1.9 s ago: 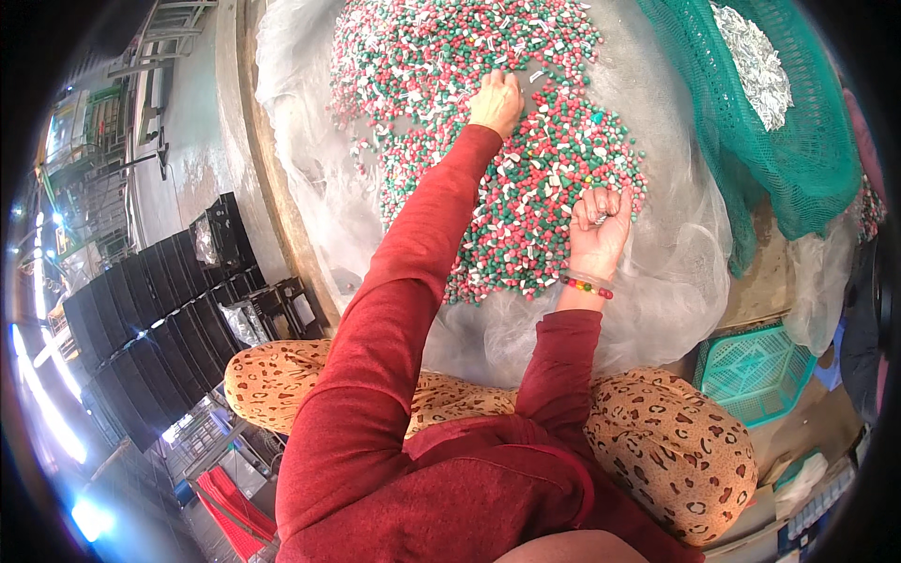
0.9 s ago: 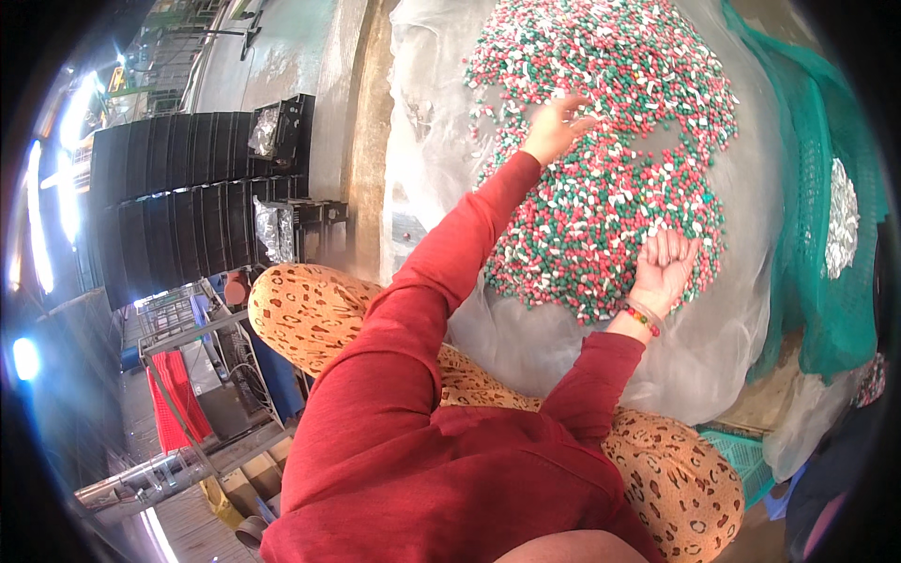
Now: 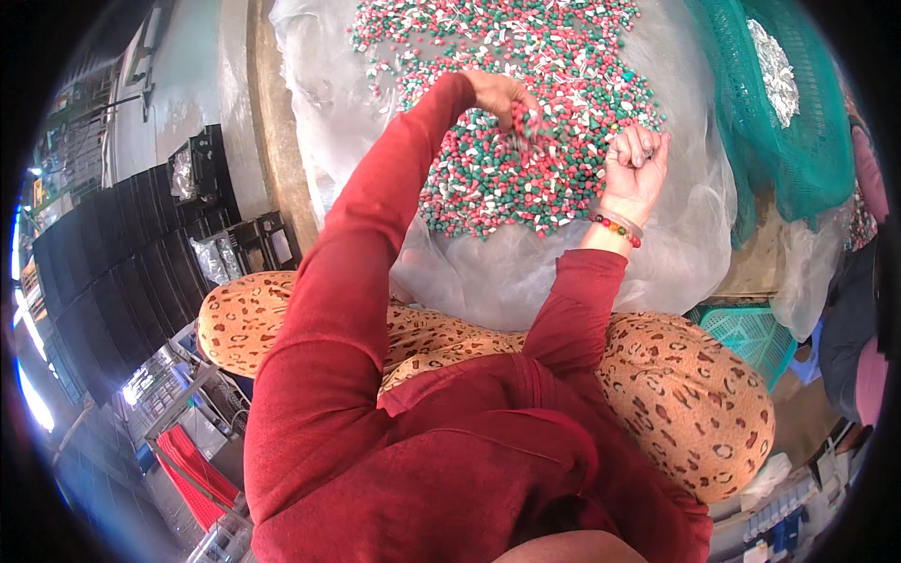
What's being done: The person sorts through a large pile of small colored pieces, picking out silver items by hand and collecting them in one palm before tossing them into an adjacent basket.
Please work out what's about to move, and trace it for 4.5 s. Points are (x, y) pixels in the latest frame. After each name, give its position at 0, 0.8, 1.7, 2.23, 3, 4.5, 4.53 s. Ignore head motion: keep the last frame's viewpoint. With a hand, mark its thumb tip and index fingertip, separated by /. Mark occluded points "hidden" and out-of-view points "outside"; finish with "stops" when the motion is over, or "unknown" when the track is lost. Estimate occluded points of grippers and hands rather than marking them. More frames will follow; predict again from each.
handful of small silver pieces: (636, 156) hidden hidden hidden (631, 126) stops
left hand: (507, 135)/(530, 134) (495, 142)/(500, 138) (509, 155)/(500, 150) (412, 89)/(426, 80) (430, 91)/(429, 101) (558, 71)/(561, 81) (554, 74)/(557, 85)
right hand: (670, 134)/(657, 153) (594, 92)/(585, 83) (640, 96)/(617, 112) (540, 150)/(542, 137) (633, 94)/(625, 105) (657, 110)/(649, 103) (648, 107)/(638, 99)

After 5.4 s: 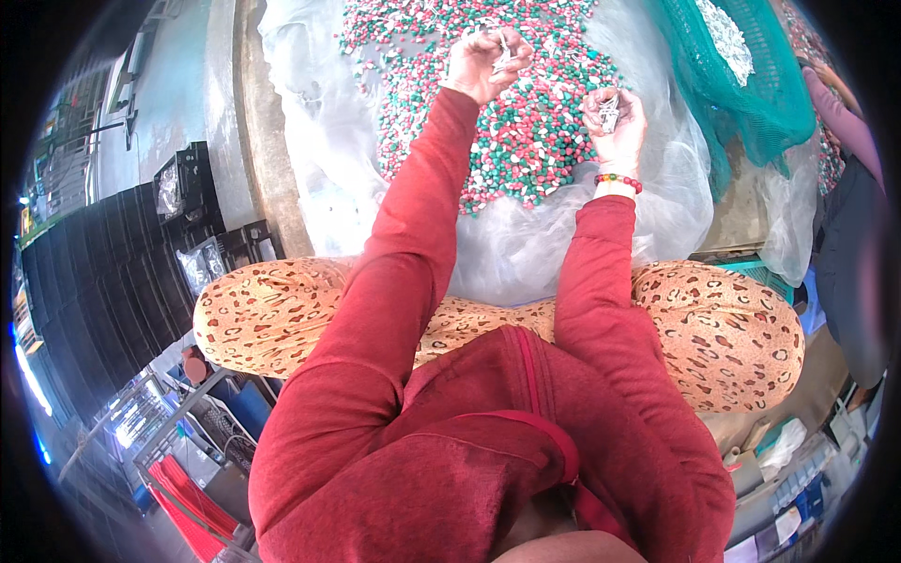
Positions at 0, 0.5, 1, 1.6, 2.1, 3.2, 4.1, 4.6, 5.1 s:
handful of small silver pieces: (608, 113) (611, 115) hidden hidden hidden hidden (641, 84) (612, 89) hidden
small bunch of silver pieces: (503, 55) hidden hidden hidden hidden hidden hidden hidden (461, 40)
left hand: (500, 39)/(521, 41) (545, 83)/(525, 76) (516, 54)/(508, 55) (555, 53)/(543, 48) (577, 28)/(584, 36) (523, 44)/(506, 46) (505, 71)/(493, 67) (505, 67)/(486, 68) (461, 30)/(470, 34)
right hand: (624, 92)/(605, 99) (617, 83)/(601, 91) (559, 88)/(558, 84) (576, 86)/(583, 88) (609, 79)/(613, 82) (576, 62)/(579, 62) (649, 74)/(644, 81) (635, 49)/(625, 73) (537, 23)/(547, 22)

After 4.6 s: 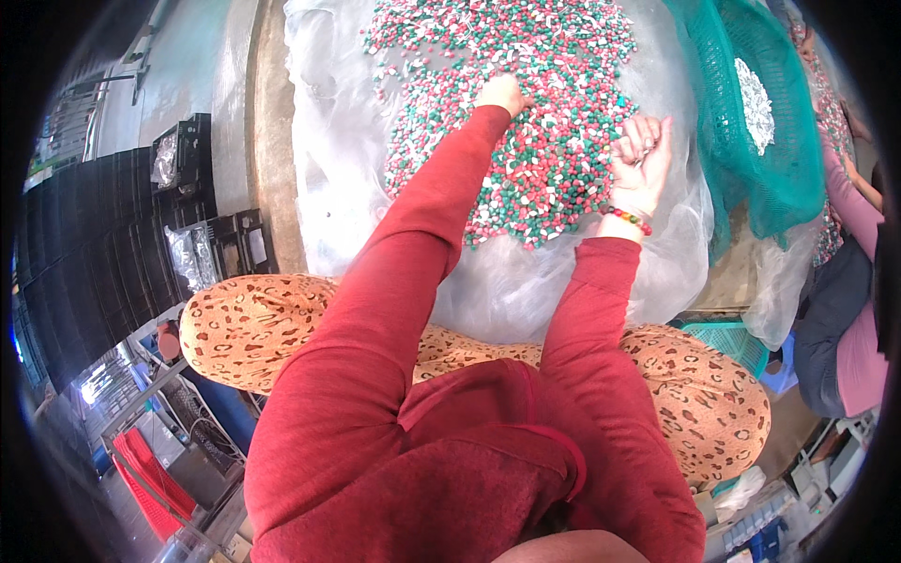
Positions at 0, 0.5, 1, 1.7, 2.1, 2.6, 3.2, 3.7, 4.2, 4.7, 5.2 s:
handful of small silver pieces: (641, 152) hidden hidden (568, 143) hidden hidden hidden hidden hidden hidden hidden
small bunch of silver pieces: hidden (500, 67) (519, 73) (551, 85) hidden hidden hidden hidden hidden hidden hidden
left hand: (534, 99)/(514, 95) (502, 56)/(511, 62) (546, 74)/(535, 72) (570, 76)/(571, 85) (630, 146)/(639, 147) (490, 44)/(493, 39) (453, 61)/(452, 64) (476, 75)/(480, 67) (481, 67)/(475, 58) (491, 56)/(496, 62) (519, 57)/(505, 57)
right hand: (672, 117)/(657, 139) (576, 61)/(585, 61) (589, 87)/(589, 84) (595, 123)/(585, 118) (619, 137)/(613, 127) (821, 175)/(812, 153) (634, 158)/(639, 152) (657, 120)/(656, 112) (562, 82)/(564, 78) (541, 78)/(550, 78) (613, 70)/(605, 73)

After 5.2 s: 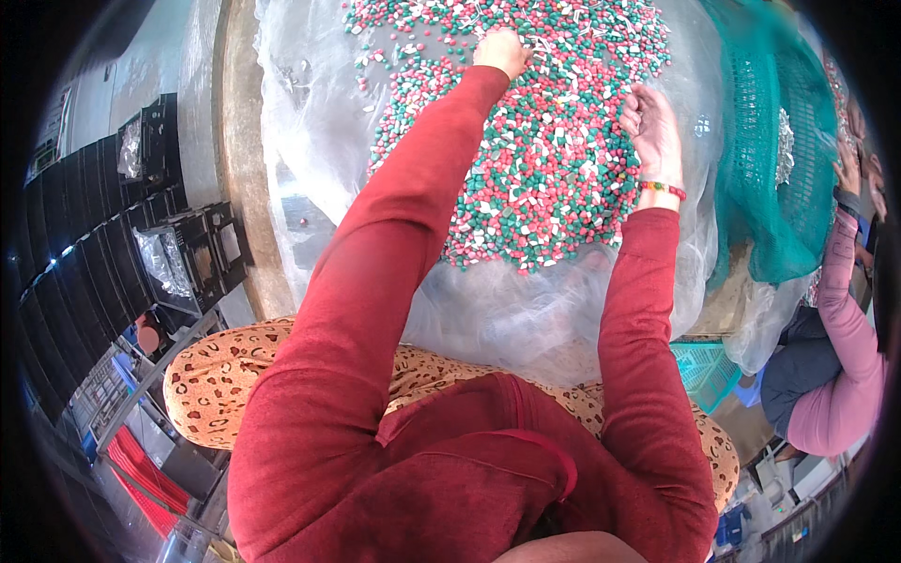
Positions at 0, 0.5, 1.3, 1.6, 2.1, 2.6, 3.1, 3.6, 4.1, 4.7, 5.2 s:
handful of small silver pieces: hidden hidden (650, 146) (637, 170) (562, 168) (600, 213) (595, 183) (724, 172) hidden hidden hidden
left hand: (526, 49)/(509, 47) (511, 52)/(507, 55) (550, 73)/(539, 65) (528, 109)/(523, 105) (567, 162)/(562, 146) (556, 106)/(563, 97) (477, 99)/(475, 88) (618, 171)/(639, 141) (480, 88)/(484, 55) (505, 171)/(522, 149) (525, 104)/(526, 96)
right hand: (640, 88)/(629, 88) (582, 97)/(584, 97) (665, 135)/(661, 129) (647, 153)/(644, 139) (602, 155)/(572, 135) (632, 184)/(618, 201) (626, 171)/(618, 165) (745, 176)/(743, 165) (693, 98)/(690, 85) (551, 145)/(541, 122) (546, 229)/(524, 221)

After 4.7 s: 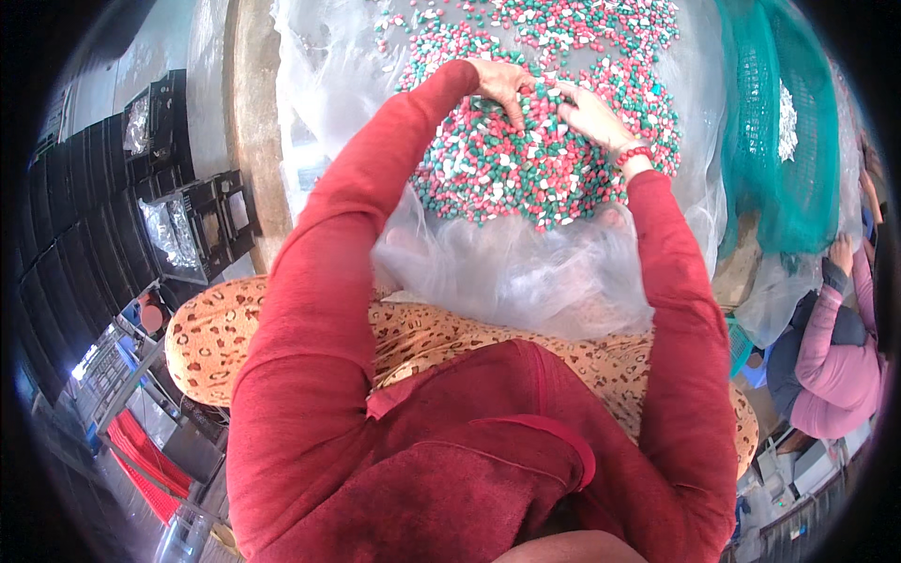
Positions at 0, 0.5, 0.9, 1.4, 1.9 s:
left hand: (518, 131)/(534, 112) (536, 69)/(537, 63) (543, 79)/(545, 71) (530, 73)/(539, 58) (531, 71)/(526, 55)
right hand: (563, 107)/(552, 87) (561, 186)/(538, 179) (635, 110)/(613, 88) (676, 73)/(660, 48) (594, 79)/(583, 65)

